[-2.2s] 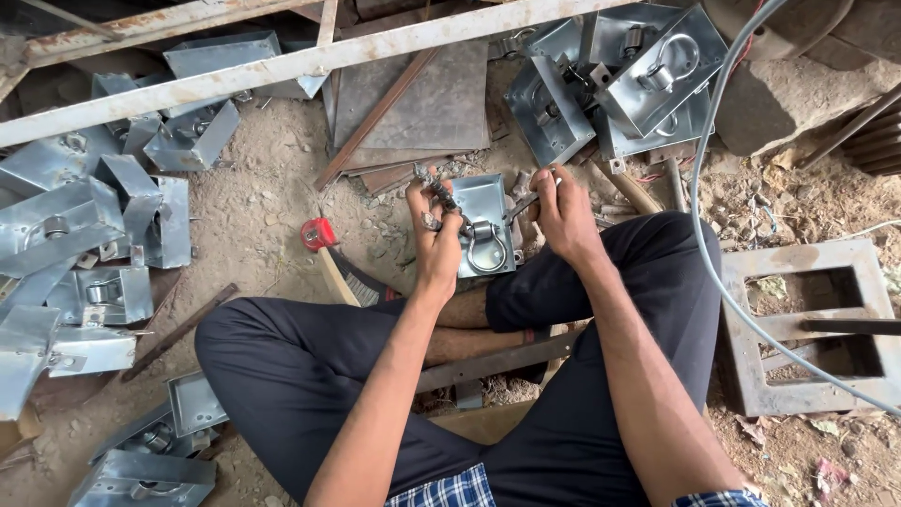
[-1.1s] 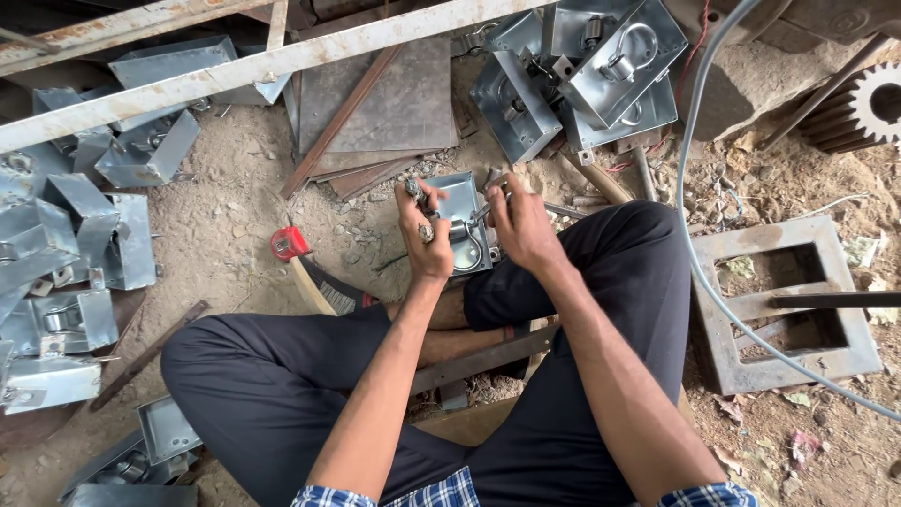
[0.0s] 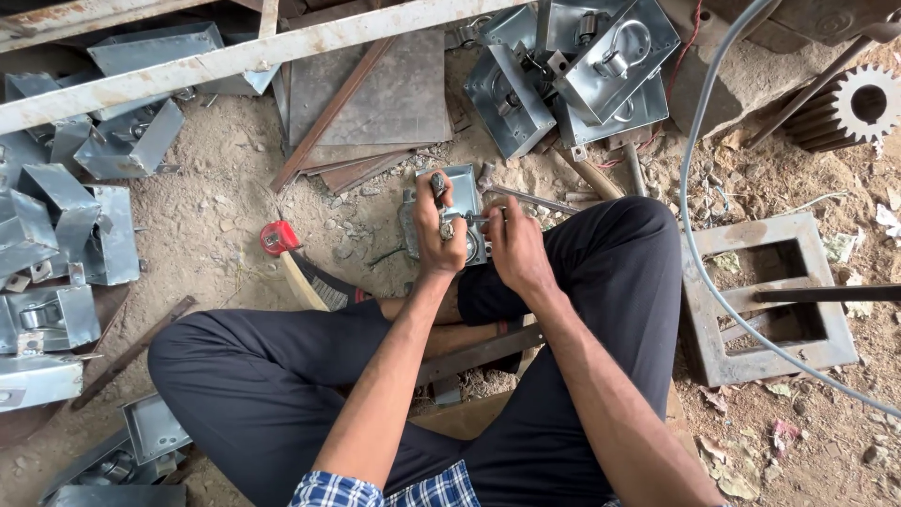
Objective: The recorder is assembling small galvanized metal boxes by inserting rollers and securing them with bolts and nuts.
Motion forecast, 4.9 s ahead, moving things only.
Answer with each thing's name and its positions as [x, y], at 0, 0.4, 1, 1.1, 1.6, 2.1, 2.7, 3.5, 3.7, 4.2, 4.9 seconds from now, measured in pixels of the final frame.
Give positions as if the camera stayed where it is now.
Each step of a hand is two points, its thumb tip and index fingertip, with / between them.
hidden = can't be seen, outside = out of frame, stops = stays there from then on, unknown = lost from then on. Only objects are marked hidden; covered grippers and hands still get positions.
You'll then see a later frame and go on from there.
black-handled pliers: [442, 207] [440, 204] [447, 208] [444, 201] [443, 201] [428, 191] [431, 222] [429, 307] [433, 305] [434, 308] [440, 311]
steel open-ended wrench: [487, 218] [487, 222] [480, 222] [481, 220] [482, 181] [462, 174] [474, 174] [491, 219] [474, 208] [460, 185] [464, 195]
left hand: [453, 217]/[449, 193] [450, 213]/[445, 194] [457, 216]/[450, 196] [457, 214]/[451, 194] [453, 214]/[448, 189] [442, 206]/[438, 190] [438, 225]/[438, 220] [467, 296]/[464, 262] [467, 291]/[472, 261] [478, 286]/[470, 278] [476, 293]/[471, 285]
right hand: [491, 211]/[490, 212] [486, 221]/[487, 218] [479, 228]/[484, 225] [479, 227]/[486, 223] [473, 206]/[474, 197] [465, 179]/[474, 184] [462, 165]/[477, 169] [482, 224]/[480, 209] [475, 213]/[479, 192] [460, 177]/[462, 168] [450, 200]/[464, 187]

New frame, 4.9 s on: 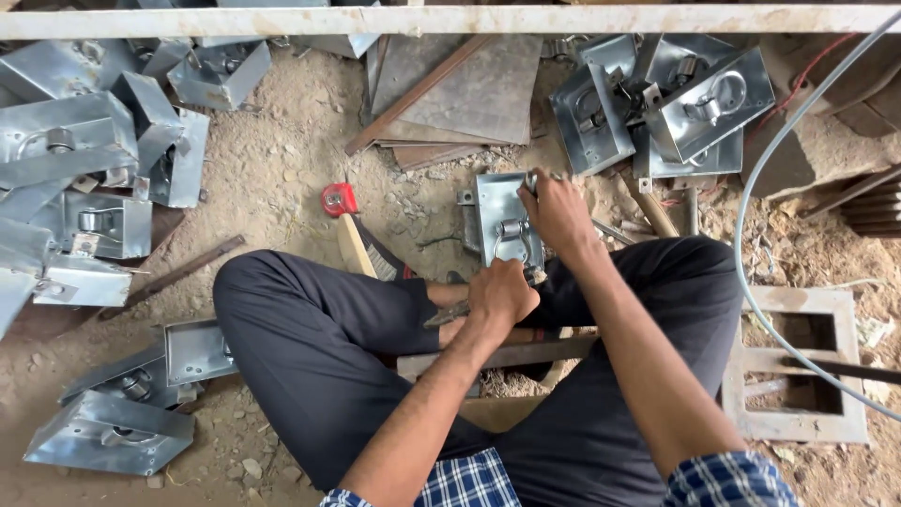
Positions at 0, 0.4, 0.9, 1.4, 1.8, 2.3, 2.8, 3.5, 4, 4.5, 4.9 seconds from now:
black-handled pliers: [479, 299] [480, 303] [464, 213] [474, 188] [481, 202] [482, 204] [487, 194] [497, 199] [497, 192] [407, 176] [469, 196]
steel open-ended wrench: [531, 190] [546, 189] [572, 219] [562, 215] [561, 211] [556, 215] [555, 217] [535, 215] [541, 186] [548, 214] [548, 217]
left hand: [520, 289]/[514, 280] [520, 290]/[514, 286] [475, 212]/[463, 168] [483, 198]/[470, 143] [491, 213]/[478, 154] [499, 218]/[477, 163] [497, 204]/[494, 177] [507, 207]/[502, 183] [506, 196]/[508, 180] [421, 171]/[407, 155] [487, 212]/[468, 168]
right hand: [518, 192]/[531, 183] [537, 183]/[550, 175] [572, 205]/[569, 210] [560, 202]/[556, 211] [562, 199]/[559, 205] [557, 202]/[551, 215] [549, 207]/[549, 217] [534, 213]/[543, 209] [537, 185]/[545, 190] [549, 202]/[550, 209] [549, 201]/[548, 220]

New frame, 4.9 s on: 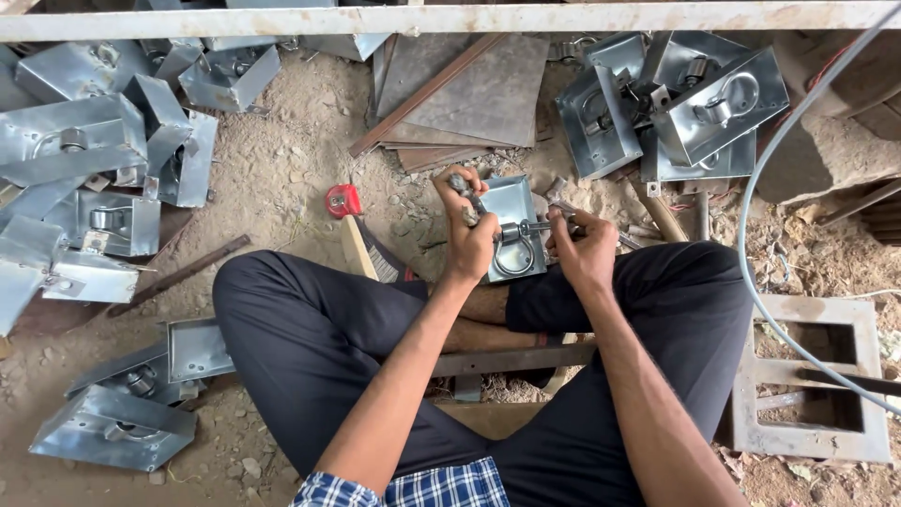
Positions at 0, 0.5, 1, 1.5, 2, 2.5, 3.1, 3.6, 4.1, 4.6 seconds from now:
black-handled pliers: [470, 204] [472, 201] [478, 196] [477, 198] [488, 192] [535, 219] [508, 189] [499, 192] [516, 218] [495, 215]
steel open-ended wrench: [550, 225] [548, 225] [551, 224] [553, 222] [557, 221] [554, 224] [558, 212] [552, 202] [535, 188] [547, 214]
left hand: [488, 220]/[469, 176] [489, 214]/[471, 172] [497, 215]/[465, 139] [488, 208]/[457, 151] [499, 213]/[455, 148] [545, 234]/[520, 167] [516, 196]/[516, 184] [512, 198]/[511, 185] [523, 217]/[517, 214] [518, 215]/[484, 190]
right hand: [552, 210]/[551, 229] [549, 212]/[546, 219] [546, 211]/[544, 219] [547, 209]/[543, 223] [547, 212]/[543, 224] [545, 210]/[544, 221] [546, 209]/[550, 202] [543, 205]/[550, 190] [533, 183]/[538, 171] [537, 220]/[552, 202]

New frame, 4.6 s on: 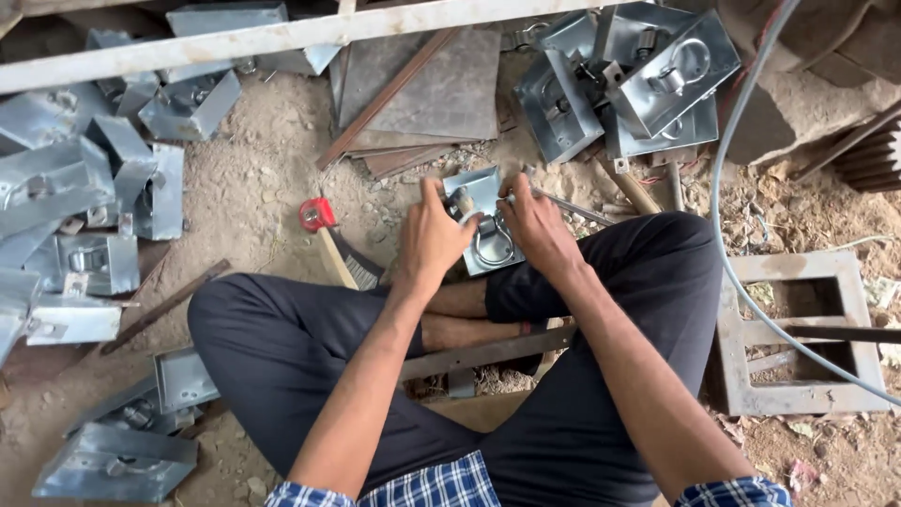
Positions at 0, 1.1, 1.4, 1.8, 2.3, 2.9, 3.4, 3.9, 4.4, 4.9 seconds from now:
black-handled pliers: [456, 208] [432, 269] [426, 272] [441, 260] [439, 253] [443, 255] [447, 251] [447, 252] [448, 251] [444, 258]
steel open-ended wrench: [508, 201] [495, 184] [500, 183] [537, 211] [521, 197] [510, 216] [512, 221] [503, 195] [497, 184] [487, 162]
left hand: [478, 206]/[442, 185] [462, 240]/[446, 219] [473, 247]/[448, 224] [459, 237]/[454, 225] [468, 237]/[447, 211] [476, 237]/[448, 211] [474, 238]/[452, 215] [475, 239]/[447, 208] stops
right hand: [500, 208]/[512, 189] [490, 181]/[496, 166] [494, 184]/[501, 171] [530, 211]/[527, 204] [520, 191]/[523, 181] [504, 222]/[510, 210] [507, 220]/[511, 215] [499, 198]/[502, 183] [489, 178]/[494, 155] [488, 171]/[483, 143]

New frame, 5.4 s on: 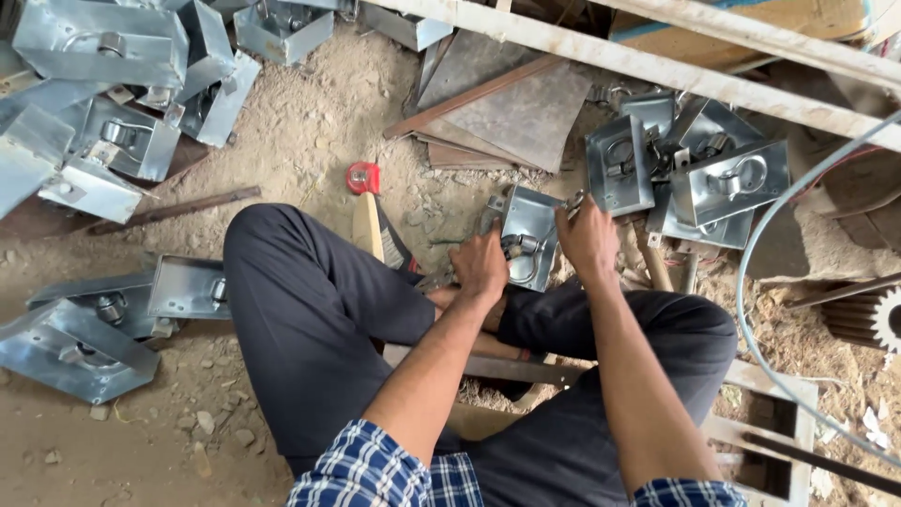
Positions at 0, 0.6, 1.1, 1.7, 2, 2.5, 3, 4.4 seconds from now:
galvanized metal box with ring: [528, 238] [529, 238] [525, 245] [553, 251] [548, 241] [583, 212] [670, 146] [588, 128]
black-handled pliers: [473, 263] [475, 265] [489, 261] [505, 256] [488, 233] [527, 224] [489, 259] [504, 240]
steel open-ended wrench: [572, 207] hidden hidden [631, 255] [591, 268] [586, 278] [682, 204] [541, 274]
left hand: [511, 263]/[495, 220] [512, 264]/[498, 220] [498, 267]/[492, 260] [513, 269]/[506, 245] [505, 241]/[497, 232] [548, 226]/[537, 201] [498, 243]/[504, 224] [507, 212]/[499, 210]
right hand: [557, 204]/[582, 205] [553, 210]/[566, 197] [553, 224]/[573, 201] [622, 244]/[605, 266] [572, 256]/[571, 273] [585, 259]/[569, 261] [672, 178]/[650, 187] [519, 290]/[527, 307]

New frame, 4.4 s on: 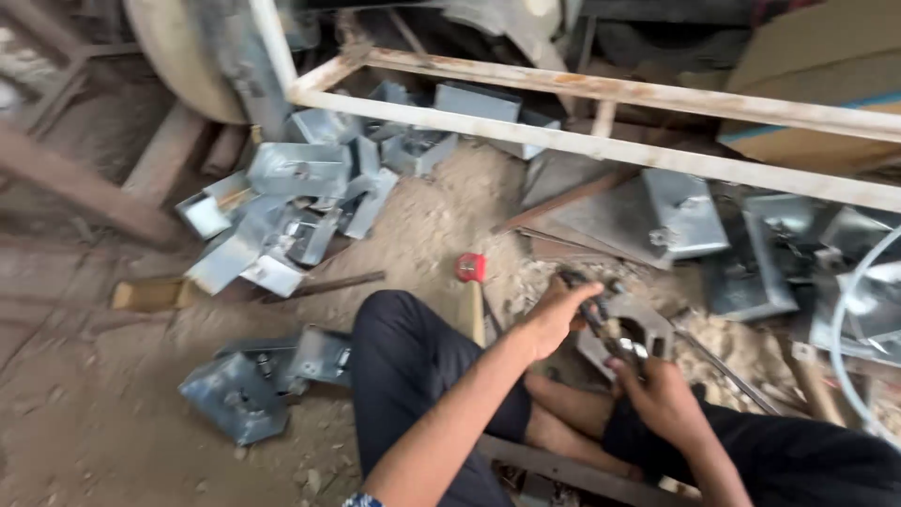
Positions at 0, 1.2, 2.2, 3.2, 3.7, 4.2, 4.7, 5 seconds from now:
galvanized metal box with ring: [228, 258] [251, 207] [617, 306] [626, 314] stops
black-handled pliers: [597, 315] [625, 305] [697, 301] [583, 276] [606, 263] [594, 272] [580, 287] [584, 279]
steel open-ended wrench: [638, 352] [654, 336] [723, 350] [687, 329] [683, 330] [681, 329] [677, 331] [637, 328]
left hand: [598, 287]/[591, 286] [271, 254]/[253, 224] [611, 352]/[627, 350] [596, 277]/[592, 229] [606, 274]/[627, 233] [599, 276]/[602, 231] [588, 282]/[579, 224] [577, 244]/[549, 233]
right hand: [614, 367]/[624, 387] [638, 333]/[624, 350] [719, 332]/[695, 348] [690, 323]/[668, 332] [681, 324]/[658, 327] [681, 322]/[660, 323] [659, 324]/[650, 335] [616, 331]/[617, 333]

